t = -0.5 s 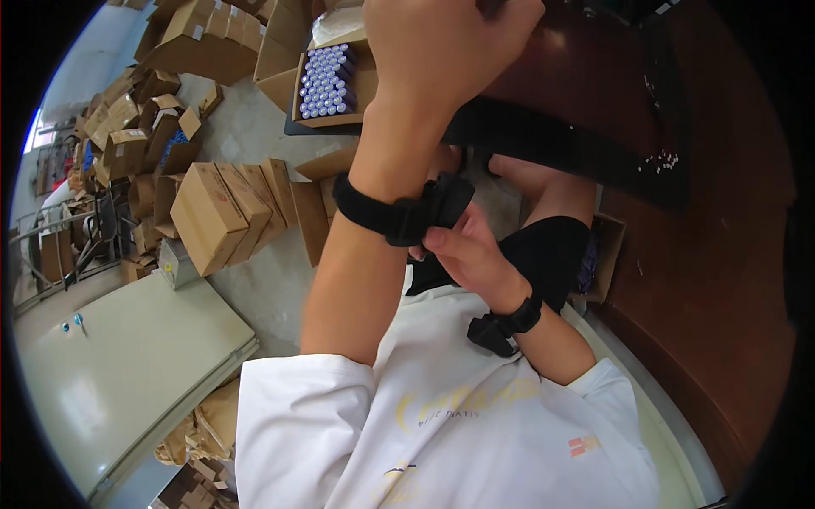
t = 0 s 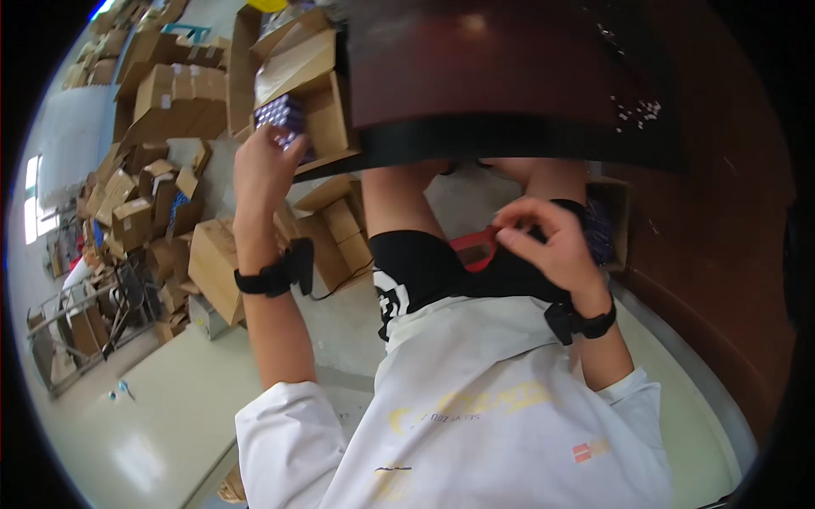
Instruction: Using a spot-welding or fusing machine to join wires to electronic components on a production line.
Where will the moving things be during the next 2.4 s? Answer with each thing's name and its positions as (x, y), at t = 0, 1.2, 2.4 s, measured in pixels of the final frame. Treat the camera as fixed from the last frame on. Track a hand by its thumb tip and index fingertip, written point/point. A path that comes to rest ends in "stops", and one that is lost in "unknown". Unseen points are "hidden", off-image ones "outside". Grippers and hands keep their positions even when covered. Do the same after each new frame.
purple cylindrical battery cell: hidden (338, 86) (469, 9)
left hand: (297, 139)/(277, 135) (326, 81)/(312, 75) (475, 23)/(455, 8)
right hand: (502, 241)/(498, 221) (614, 112)/(611, 106) (551, 31)/(551, 37)

